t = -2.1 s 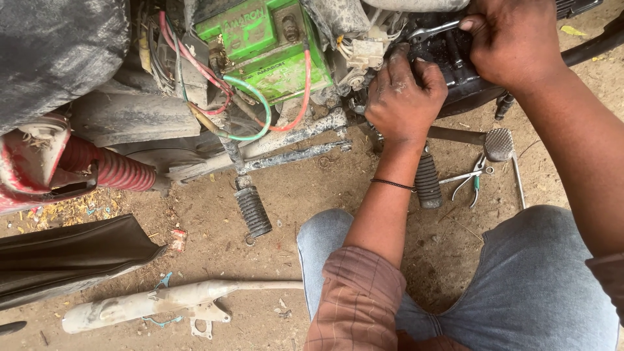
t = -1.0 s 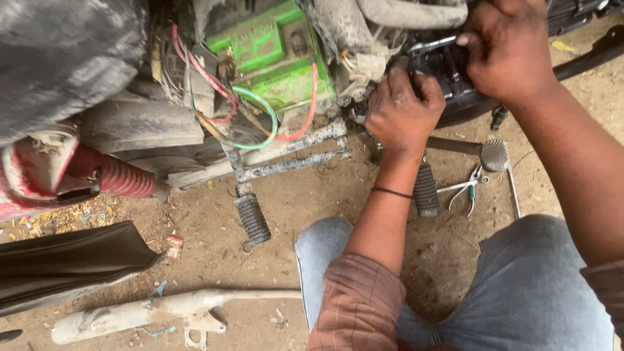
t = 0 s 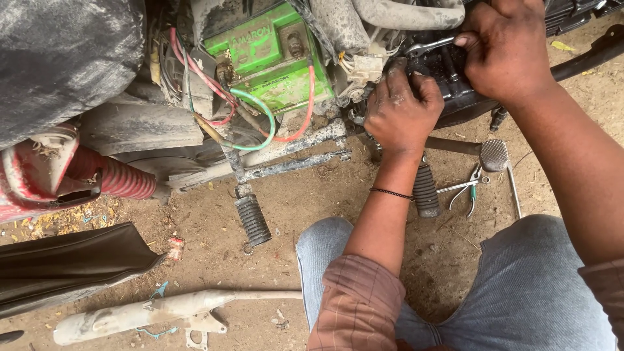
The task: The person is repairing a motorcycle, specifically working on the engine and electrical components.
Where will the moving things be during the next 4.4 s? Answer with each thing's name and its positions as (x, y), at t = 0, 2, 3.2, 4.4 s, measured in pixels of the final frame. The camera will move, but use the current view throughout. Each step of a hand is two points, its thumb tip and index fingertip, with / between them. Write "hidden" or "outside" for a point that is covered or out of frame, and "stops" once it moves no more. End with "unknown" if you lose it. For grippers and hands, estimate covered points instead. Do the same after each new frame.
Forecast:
silver open-ended wrench: (437, 44) hidden (443, 66) (421, 66)
left hand: (412, 75)/(397, 61) (403, 72)/(387, 59) (410, 106)/(406, 91) (392, 112)/(387, 132)

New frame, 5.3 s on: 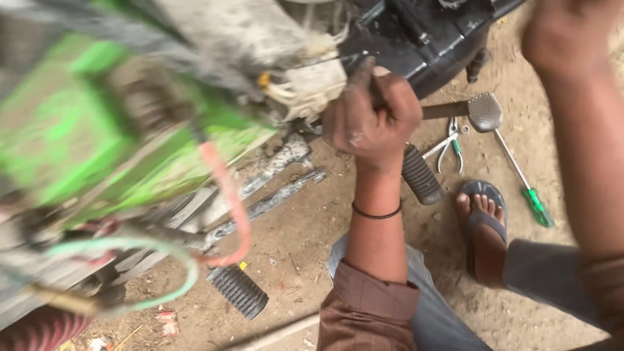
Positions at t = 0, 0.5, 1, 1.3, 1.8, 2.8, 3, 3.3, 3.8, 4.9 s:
silver open-ended wrench: hidden hidden (440, 10) outside (414, 10) (413, 11) (414, 9) hidden hidden (428, 9)
left hand: (373, 76)/(377, 72) (382, 74)/(383, 56) (392, 72)/(400, 67) (393, 73)/(399, 112) (392, 73)/(397, 95) (397, 72)/(402, 96) (398, 73)/(404, 96) (401, 72)/(407, 83) (400, 72)/(404, 87) (393, 73)/(397, 65)
right hand: (540, 15)/(535, 24) (451, 170)/(450, 168) outside outside outside outside outside outside outside (479, 3)/outside

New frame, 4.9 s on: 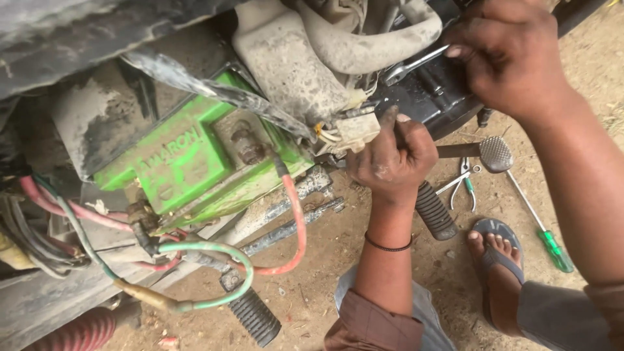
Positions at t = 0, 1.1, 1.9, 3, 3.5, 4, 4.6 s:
silver open-ended wrench: (424, 60) (455, 28) (437, 48) (440, 55) stops
left hand: (394, 120)/(398, 112) (259, 246)/(254, 242) (240, 241)/(193, 245) (274, 238)/(190, 258) (275, 239)/(190, 255) (272, 241)/(187, 259) (275, 241)/(194, 262)
right hand: (471, 55)/(460, 45) (487, 26)/(477, 25) (471, 43)/(461, 39) (469, 40)/(449, 40) (474, 42)/(456, 47) (478, 43)/(462, 50) (478, 38)/(463, 47)

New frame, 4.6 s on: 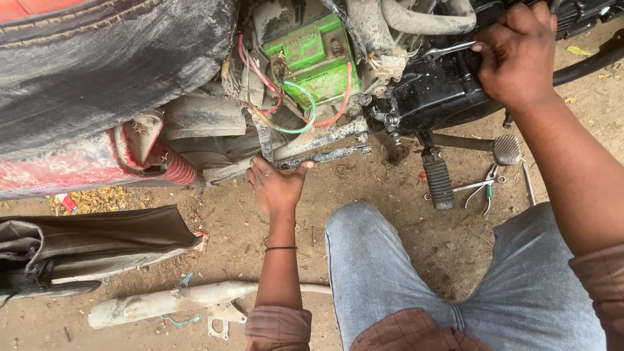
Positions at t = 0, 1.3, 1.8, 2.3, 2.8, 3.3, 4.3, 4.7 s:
silver open-ended wrench: (455, 48) (480, 192) (471, 221) stops
silver ring spanner: (465, 188) (465, 188) (494, 199) (436, 211) (379, 174) (378, 167) (380, 168) (383, 169)
left hand: (313, 164)/(257, 159) (304, 177)/(245, 165) (322, 170)/(263, 157) (331, 172)/(275, 168) (328, 173)/(276, 170) (330, 176)/(274, 170) (334, 177)/(283, 174) (335, 178)/(287, 177)
right hand: (497, 52)/(484, 55) (491, 191)/(488, 191) (513, 205)/(515, 202) (454, 232)/(451, 226) (378, 165)/(376, 163) (382, 160)/(379, 157) (380, 156)/(376, 158) (382, 162)/(381, 158)

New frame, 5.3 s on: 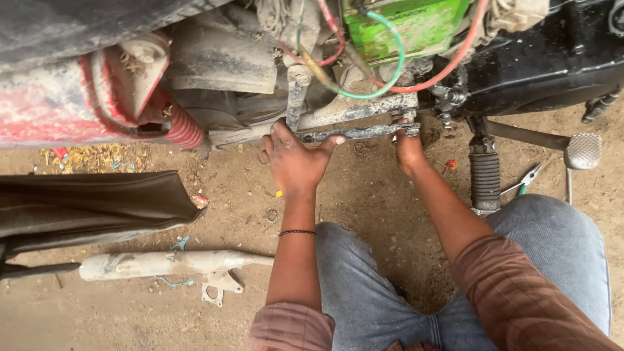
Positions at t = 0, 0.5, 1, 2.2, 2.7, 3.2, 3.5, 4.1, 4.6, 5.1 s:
right hand: (398, 122)/(396, 121) (398, 121)/(400, 119) (402, 117)/(397, 117) (405, 121)/(393, 129) (404, 113)/(389, 122) (403, 121)/(395, 122) (400, 126)/(390, 125) (394, 124)/(388, 119) (393, 125)/(390, 122) (390, 124)/(385, 128)

